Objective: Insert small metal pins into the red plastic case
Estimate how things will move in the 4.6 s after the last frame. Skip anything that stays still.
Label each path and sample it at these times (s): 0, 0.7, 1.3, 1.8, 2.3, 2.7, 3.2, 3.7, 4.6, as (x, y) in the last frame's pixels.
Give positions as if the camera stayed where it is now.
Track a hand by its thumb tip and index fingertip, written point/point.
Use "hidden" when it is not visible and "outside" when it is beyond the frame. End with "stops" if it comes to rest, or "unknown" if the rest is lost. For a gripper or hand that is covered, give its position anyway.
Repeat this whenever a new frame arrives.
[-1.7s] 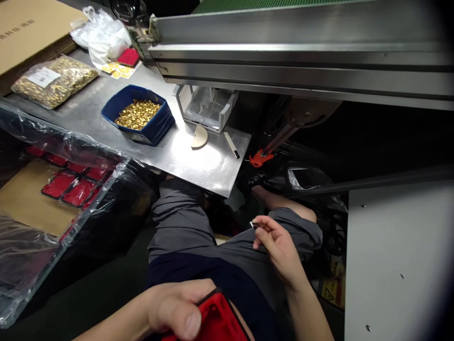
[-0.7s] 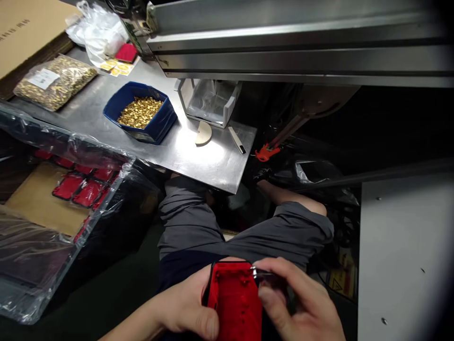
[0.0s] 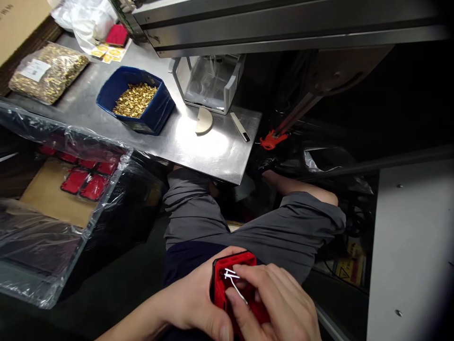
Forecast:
red plastic case with black rim: (236, 292) (237, 291) (236, 295) (235, 299) (221, 304) (223, 308) (223, 307) (224, 308) (230, 300)
small metal clipper tool: (236, 281) (238, 279) (280, 256) (258, 192) (260, 232) (241, 278) (239, 275) (236, 273) (276, 240)
right hand: (234, 291)/(236, 276) (240, 286)/(238, 278) (274, 261)/(275, 250) (253, 192)/(257, 188) (255, 241)/(254, 226) (248, 286)/(236, 269) (245, 284)/(236, 263) (248, 281)/(239, 263) (271, 246)/(274, 230)

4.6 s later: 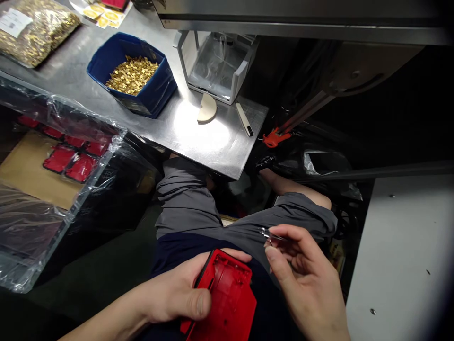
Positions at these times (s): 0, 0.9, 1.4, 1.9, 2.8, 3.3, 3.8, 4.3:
red plastic case with black rim: (223, 298) (212, 274) (214, 276) (215, 276) (208, 275) (212, 274) stops
small metal clipper tool: (274, 240) (236, 267) (214, 283) (214, 284) (210, 269) (217, 269) (224, 265) (220, 291)
left hand: (206, 304)/(244, 258) outside/(216, 232) outside/(219, 238) outside/(222, 238) outside/(220, 235) outside/(222, 235) outside/(223, 235) outside/(226, 235)

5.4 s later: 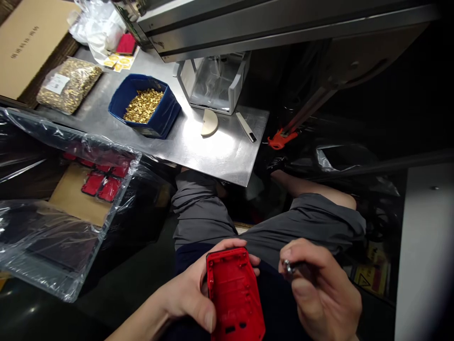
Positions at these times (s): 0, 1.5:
red plastic case with black rim: (234, 296) (176, 176)
small metal clipper tool: (294, 270) (223, 145)
left hand: (209, 336)/(242, 245) (193, 191)/(163, 148)
right hand: (294, 272)/(284, 258) (218, 149)/(223, 141)

